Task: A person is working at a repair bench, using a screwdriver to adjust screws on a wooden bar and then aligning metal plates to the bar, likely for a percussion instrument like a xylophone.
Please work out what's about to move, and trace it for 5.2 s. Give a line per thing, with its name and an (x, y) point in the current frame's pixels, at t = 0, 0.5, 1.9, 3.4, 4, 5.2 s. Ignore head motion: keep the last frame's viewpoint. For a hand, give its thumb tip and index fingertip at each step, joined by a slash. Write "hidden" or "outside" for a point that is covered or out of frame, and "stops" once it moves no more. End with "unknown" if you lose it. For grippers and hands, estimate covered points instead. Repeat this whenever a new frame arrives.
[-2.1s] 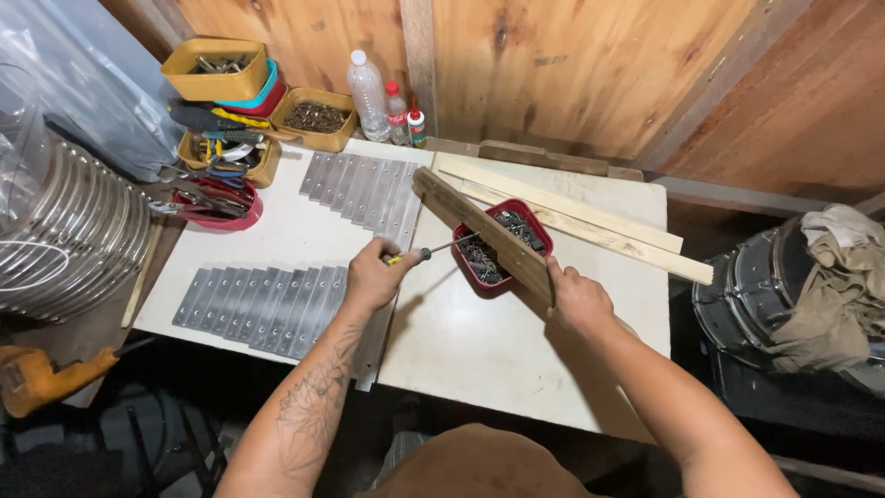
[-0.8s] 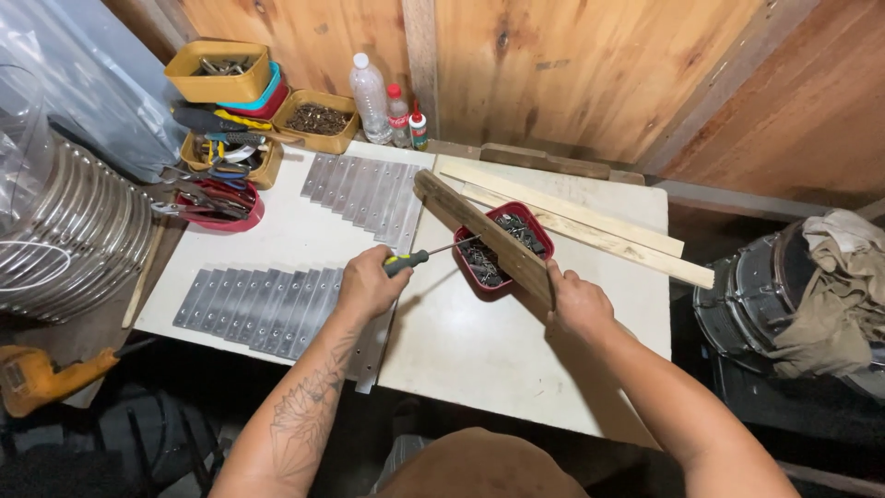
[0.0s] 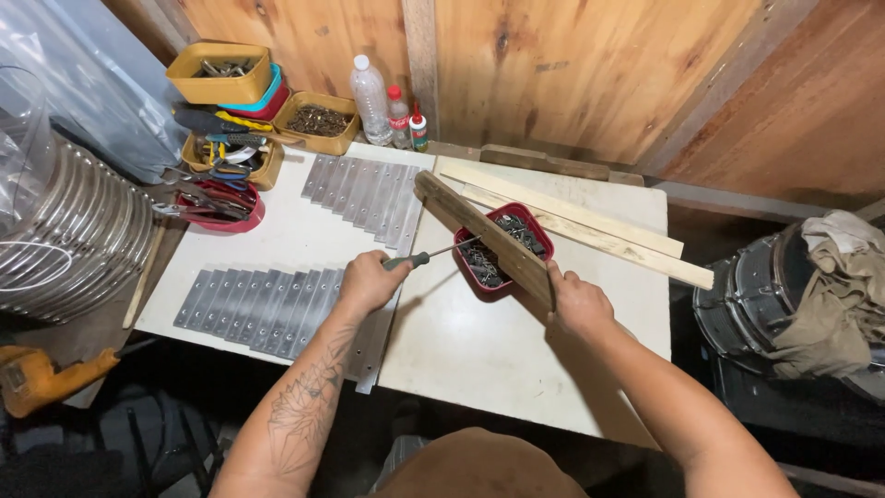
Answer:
left hand: (407, 266)/(391, 271) (399, 246)/(399, 287) (413, 277)/(403, 257) (410, 266)/(391, 266) (393, 245)/(402, 270) (395, 252)/(400, 285)

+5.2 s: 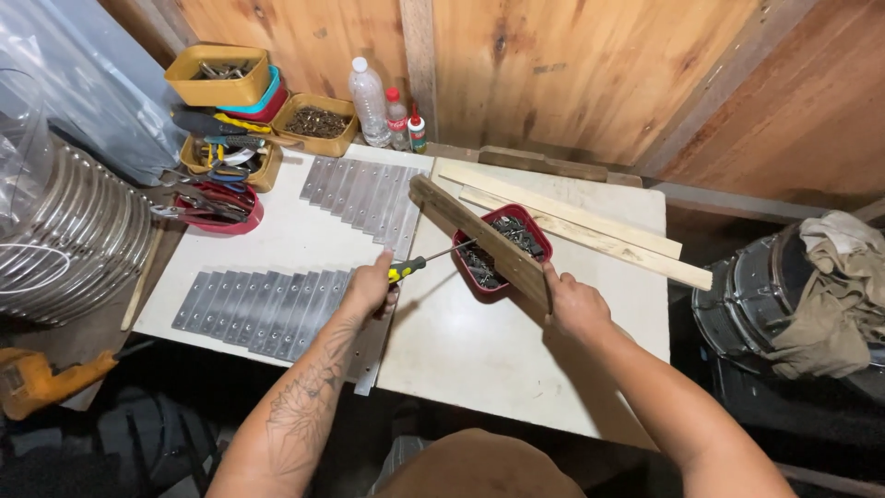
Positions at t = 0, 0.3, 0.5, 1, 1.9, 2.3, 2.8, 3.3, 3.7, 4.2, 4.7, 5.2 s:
brown notched wooden bar: (506, 255) (506, 255) (505, 255) (506, 255) (504, 256) (506, 255) (504, 253) (498, 262) (501, 272) (498, 267) (480, 266) (479, 265)
black and yellow screwdriver: (423, 260) (426, 258) (429, 262) (424, 265) (424, 266) (433, 264) (421, 262) (435, 227) (499, 189) (511, 196) (567, 253) (577, 261)
left hand: (393, 255)/(399, 288) (413, 268)/(392, 268) (411, 284)/(406, 277) (409, 273)/(401, 298) (405, 269)/(402, 296) (420, 287)/(411, 275) (391, 261)/(394, 284) (435, 218)/(415, 218) (496, 202)/(492, 172) (530, 336)/(517, 357) (462, 356)/(442, 333) (439, 353)/(436, 302)
right hand: (550, 323)/(551, 267) (550, 322)/(551, 265) (549, 321)/(551, 265) (549, 320)/(550, 265) (547, 324)/(550, 268) (548, 325)/(552, 267) (546, 325)/(550, 267) (509, 343)/(536, 293) (523, 226)/(539, 188) (523, 194)/(510, 164) (604, 278)/(606, 259) (617, 287)/(623, 266)

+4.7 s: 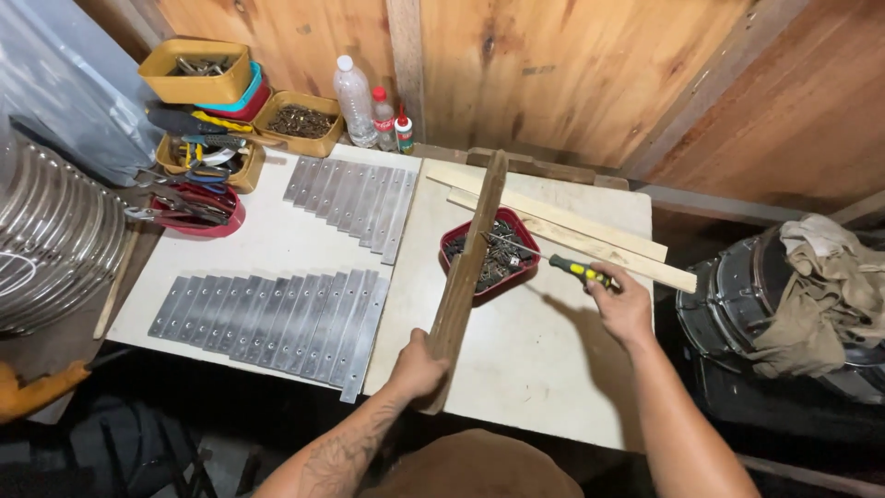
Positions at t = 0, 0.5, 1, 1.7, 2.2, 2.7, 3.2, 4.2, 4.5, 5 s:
black and yellow screwdriver: (553, 260) (563, 267) (557, 272) (551, 286) (555, 283) (551, 281) (551, 281) (547, 277) (552, 274) (555, 269)
left hand: (447, 366)/(428, 341) (424, 362)/(422, 310) (417, 360)/(417, 309) (412, 358)/(417, 310) (408, 351)/(417, 307) (406, 354)/(412, 305) (405, 355)/(412, 309) (400, 347)/(412, 307) stops
right hand: (590, 285)/(592, 265) (603, 294)/(608, 273) (595, 295)/(601, 281) (582, 300)/(580, 326) (578, 313)/(592, 290) (587, 289)/(588, 295) (580, 309)/(590, 291) (585, 296)/(586, 291) (582, 295)/(591, 279) (594, 284)/(601, 273)

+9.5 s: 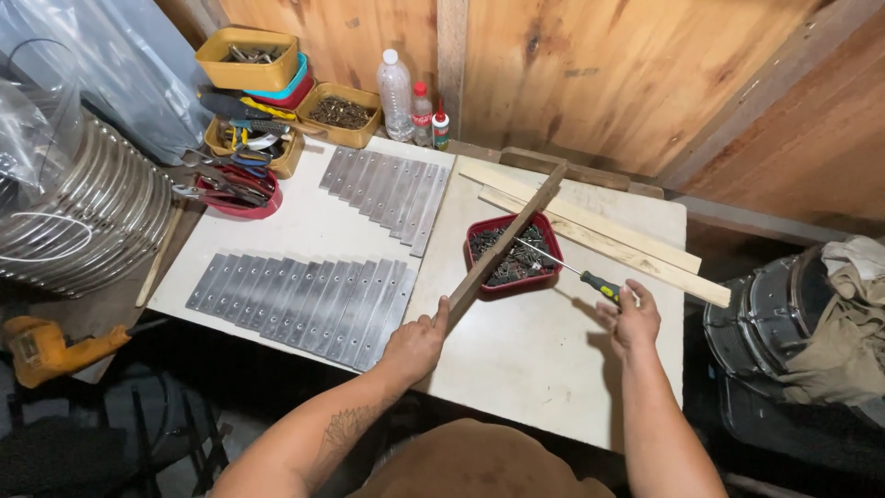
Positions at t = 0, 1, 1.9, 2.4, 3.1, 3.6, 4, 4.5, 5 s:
right hand: (629, 288)/(632, 283) (630, 280)/(632, 277) (626, 286)/(612, 306) (629, 289)/(616, 303) (626, 295)/(616, 301) (614, 294)/(625, 287) (628, 291)/(603, 317) (617, 287)/(624, 289) (605, 301)/(609, 294)

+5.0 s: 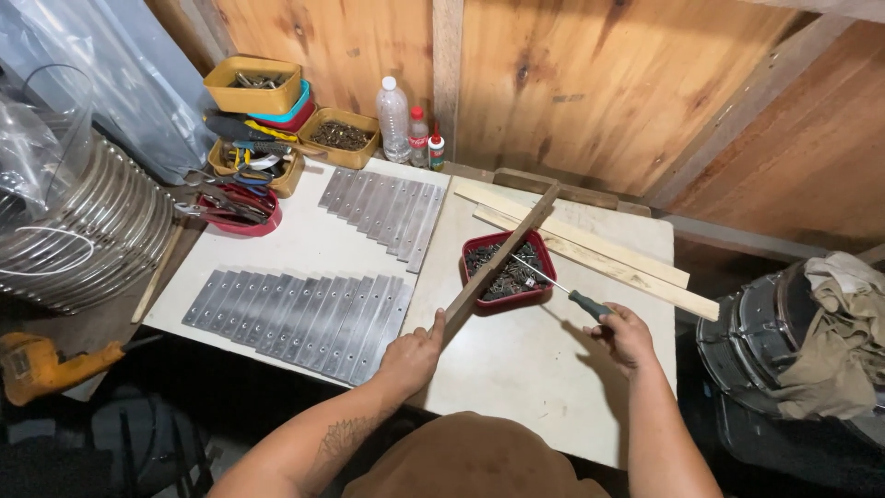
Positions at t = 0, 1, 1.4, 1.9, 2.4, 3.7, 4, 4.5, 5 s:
brown notched wooden bar: (483, 275) (482, 286) (494, 292) (495, 292) (582, 327) (517, 305) (493, 314) (440, 268) (446, 289)
black and yellow screwdriver: (571, 293) (618, 346) (500, 315) stops
left hand: (428, 345)/(439, 313) (458, 354)/(442, 333) (498, 368)/(469, 342) (480, 359)/(465, 347) (491, 388)/(497, 384) (474, 329)/(469, 321) (502, 326)/(502, 330) (429, 276)/(434, 268) (462, 328)/(460, 271)
right hand: (598, 315)/(601, 308) (632, 373)/(620, 382) (606, 421)/(618, 413) (562, 415)/(577, 406) (526, 362)/(549, 348) (567, 317)/(562, 338) (522, 342)/(527, 325) (598, 342)/(603, 313) (628, 350)/(626, 349)

